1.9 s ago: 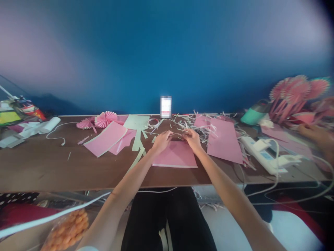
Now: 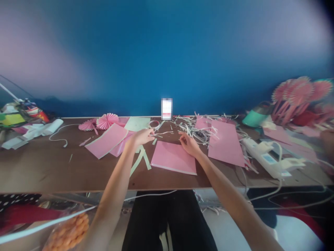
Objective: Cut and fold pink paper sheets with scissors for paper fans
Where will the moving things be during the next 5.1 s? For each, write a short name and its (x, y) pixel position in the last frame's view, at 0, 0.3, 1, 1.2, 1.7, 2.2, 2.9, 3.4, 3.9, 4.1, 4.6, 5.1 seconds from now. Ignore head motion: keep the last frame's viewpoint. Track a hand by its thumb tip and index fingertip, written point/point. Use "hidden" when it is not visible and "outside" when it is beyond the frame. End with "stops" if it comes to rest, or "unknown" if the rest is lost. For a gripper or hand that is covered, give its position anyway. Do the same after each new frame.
pale green paper strip: (135, 165) (132, 171) (172, 139) (174, 134) (172, 137) (171, 142) stops
left hand: (154, 138)/(154, 136) (141, 158)/(143, 151) (161, 130)/(159, 131) (164, 130)/(162, 130) (159, 135)/(159, 136) (159, 139)/(158, 139) stops
right hand: (182, 141)/(178, 134) (182, 141)/(178, 134) (187, 133)/(183, 132) (186, 134)/(184, 132) (185, 137)/(184, 135) (185, 142)/(183, 141) (185, 144)/(183, 143) (185, 144)/(182, 144) (185, 144)/(177, 143) (181, 145)/(174, 146) (185, 145)/(180, 147) (179, 146)/(180, 145)

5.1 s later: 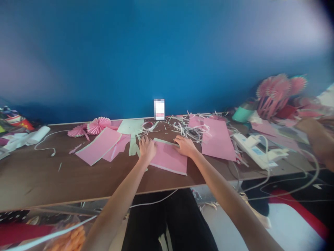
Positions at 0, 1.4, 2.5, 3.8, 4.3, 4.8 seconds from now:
pink paper sheet with pale green edging: (169, 157) (169, 157) (169, 164) (170, 164) (171, 163) (170, 158)
pale green paper strip: (166, 142) (171, 142) hidden (175, 146) (175, 144) (175, 139)
left hand: (157, 142)/(152, 140) (158, 138)/(159, 138) (161, 141)/(162, 142) (160, 140)/(160, 144) (162, 142)/(160, 144) (162, 141)/(157, 145)
right hand: (174, 145)/(175, 144) (189, 135)/(188, 134) (165, 139)/(164, 141) (171, 135)/(171, 136) (177, 129)/(177, 131) (183, 126)/(183, 129)

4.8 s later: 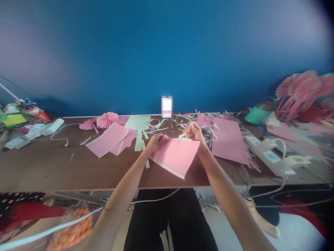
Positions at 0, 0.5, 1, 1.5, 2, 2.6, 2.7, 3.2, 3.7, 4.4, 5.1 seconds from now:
pale green paper strip: (182, 137) (182, 137) (182, 137) (186, 141) (183, 144) (175, 138) (173, 138) (173, 139) stops
right hand: (191, 125)/(190, 128) (195, 124)/(192, 123) (186, 128)/(178, 131) (186, 139)/(180, 136) (181, 142)/(177, 141) (175, 143)/(174, 140) (175, 143)/(173, 137) (175, 143)/(172, 137) (175, 143)/(172, 137) stops

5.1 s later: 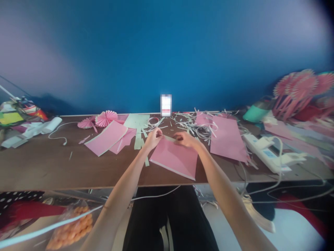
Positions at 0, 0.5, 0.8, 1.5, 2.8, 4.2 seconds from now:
pink paper sheet with pale green edging: (174, 157) (174, 158) (174, 161) (175, 156) (176, 158) (173, 146)
pale green paper strip: (173, 140) (172, 139) (173, 141) (177, 139) (178, 144) (171, 132)
black-handled scissors: hidden hidden hidden hidden (191, 123) (187, 129)
right hand: (175, 143)/(172, 138) (172, 141)/(173, 144) (171, 144)/(173, 146) (198, 129)/(196, 127) (196, 121)/(196, 118) (190, 130)/(186, 123)

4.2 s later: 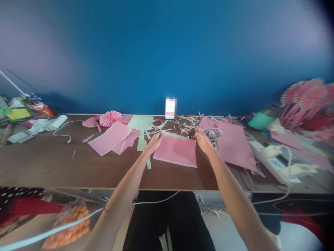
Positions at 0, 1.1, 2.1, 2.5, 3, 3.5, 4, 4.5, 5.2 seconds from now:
black-handled scissors: (192, 133) (192, 141) (198, 145) (198, 146) (196, 147) (194, 146) stops
right hand: (194, 134)/(190, 127) (189, 145)/(185, 141) (197, 151)/(192, 145) (197, 151)/(192, 147) (195, 152)/(192, 151) stops

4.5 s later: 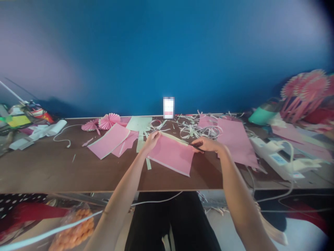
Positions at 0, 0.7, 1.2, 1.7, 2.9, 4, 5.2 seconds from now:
pink paper sheet with pale green edging: (172, 154) (172, 154) (172, 156) (173, 157) (173, 159) (174, 162) (174, 157)
black-handled scissors: (194, 145) (193, 145) (192, 145) (187, 145) hidden (181, 145) (184, 142)
left hand: (161, 133)/(159, 138) (162, 134)/(159, 139) (164, 137)/(162, 141) (164, 137)/(162, 139) (166, 137)/(165, 141) (167, 142)/(167, 144) (165, 137)/(165, 139)
right hand: (194, 151)/(191, 151) (193, 151)/(192, 151) (192, 151)/(188, 149) (187, 151)/(184, 147) unknown

